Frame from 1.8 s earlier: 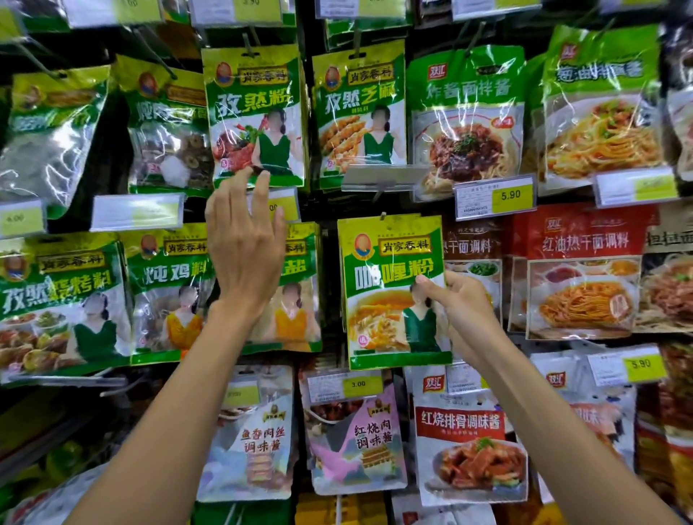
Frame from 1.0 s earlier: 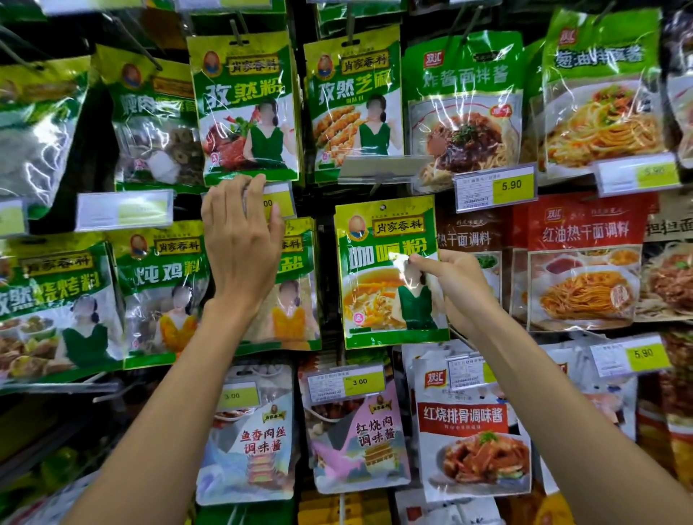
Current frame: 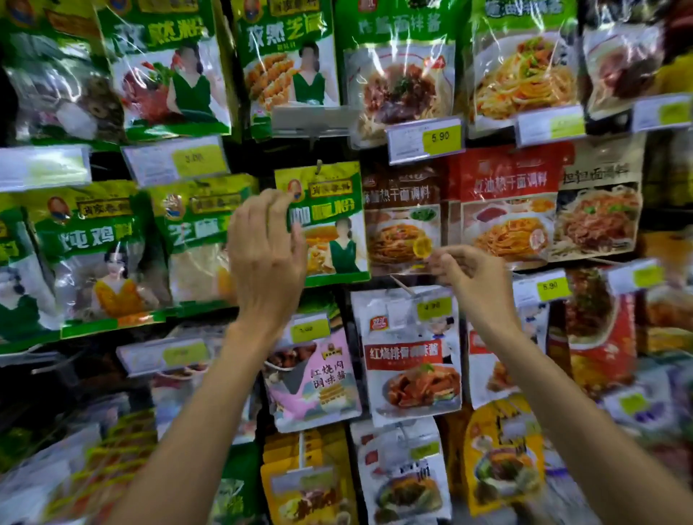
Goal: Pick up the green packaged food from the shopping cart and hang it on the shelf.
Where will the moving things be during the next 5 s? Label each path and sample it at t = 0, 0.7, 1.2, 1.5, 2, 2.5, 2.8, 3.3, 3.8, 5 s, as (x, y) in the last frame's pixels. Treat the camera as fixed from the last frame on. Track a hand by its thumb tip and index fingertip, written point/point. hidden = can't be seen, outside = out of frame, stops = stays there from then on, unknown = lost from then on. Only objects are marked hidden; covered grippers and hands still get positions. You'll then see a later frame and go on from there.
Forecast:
green curry powder packet: hidden outside outside outside outside outside outside (592, 278) (356, 232) (330, 226)
green curry powder packet: hidden outside outside outside outside outside outside (464, 271) (224, 238) (209, 238)
left hand: (288, 218)/(281, 196) outside outside outside outside outside outside/(682, 476) (439, 264)/(439, 272) (217, 233)/(221, 239) (209, 233)/(209, 241)
right hand: (441, 254)/(430, 252) outside outside outside outside outside outside (605, 293)/(611, 321) (359, 239)/(375, 261) (332, 225)/(349, 243)

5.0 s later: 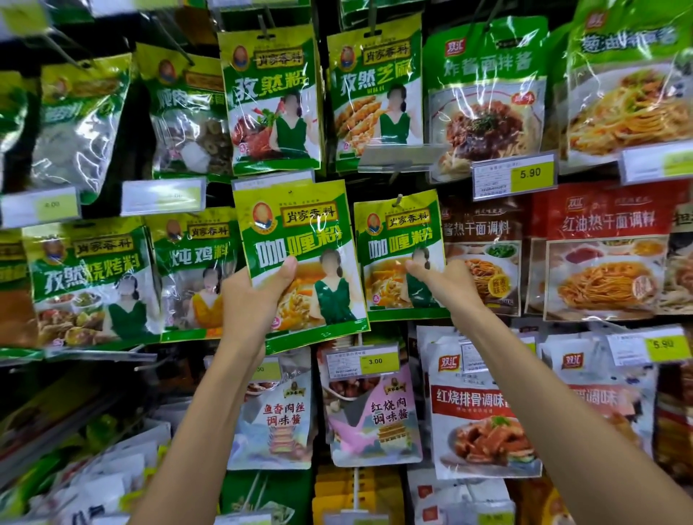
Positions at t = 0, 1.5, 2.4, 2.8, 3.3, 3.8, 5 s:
green curry powder packet: (301, 265) (405, 254) (404, 260) hidden hidden hidden hidden
left hand: (296, 259)/(297, 267) (290, 185)/(276, 168) (390, 261)/(388, 251) outside outside outside outside
right hand: (405, 257)/(423, 275) (420, 231)/(421, 251) (536, 293)/(526, 298) outside unknown

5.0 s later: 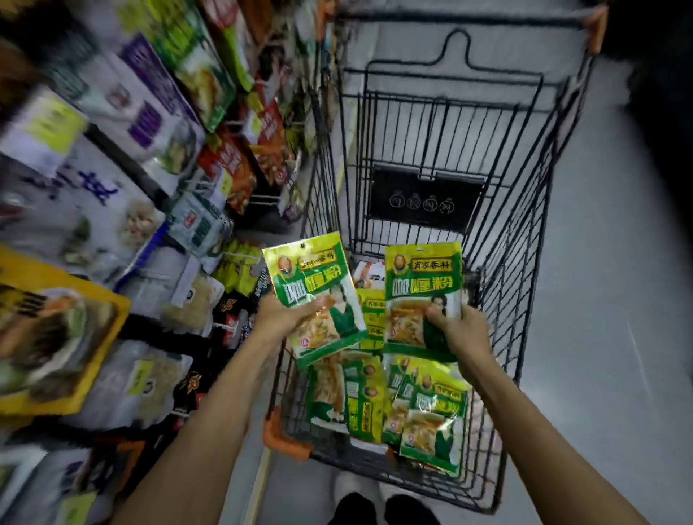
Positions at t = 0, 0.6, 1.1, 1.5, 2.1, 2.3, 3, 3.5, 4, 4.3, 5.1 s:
green curry powder packet: (422, 300) outside hidden hidden hidden hidden hidden hidden hidden hidden hidden
right hand: (426, 308)/(431, 310) outside/(30, 14) unknown

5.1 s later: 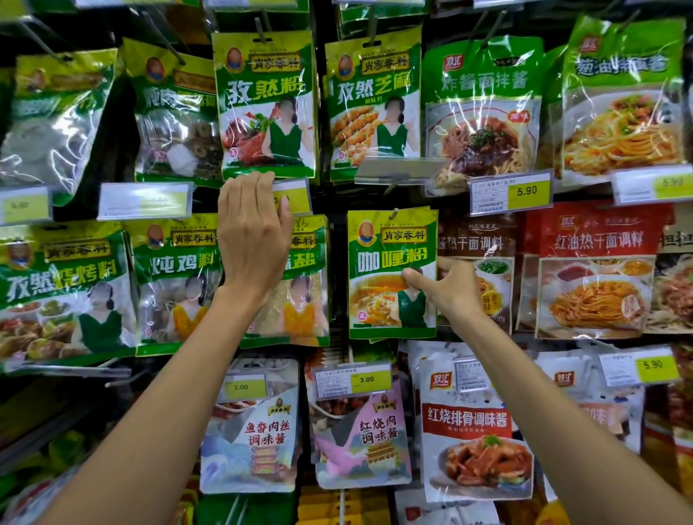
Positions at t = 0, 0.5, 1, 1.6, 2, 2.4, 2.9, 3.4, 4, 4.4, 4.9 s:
left hand: (278, 194)/(261, 177) (278, 195)/(263, 176) (299, 210)/(289, 180) outside outside outside outside outside outside outside outside
right hand: (403, 269)/(411, 276) (395, 261)/(414, 275) (446, 280)/(453, 279) outside unknown

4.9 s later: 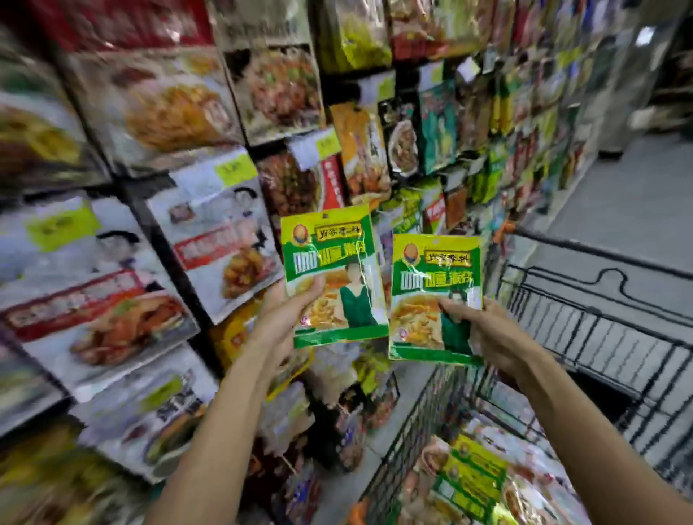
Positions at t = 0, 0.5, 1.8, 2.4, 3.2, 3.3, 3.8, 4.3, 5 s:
green curry powder packet: (436, 298) (146, 151) outside outside hidden hidden hidden hidden hidden
green curry powder packet: (334, 276) outside hidden hidden outside outside outside outside outside
left hand: (324, 283)/(319, 268) outside unknown
right hand: (437, 305)/(455, 314) (139, 159)/(146, 161) outside outside outside outside outside outside (347, 362)/(342, 381)

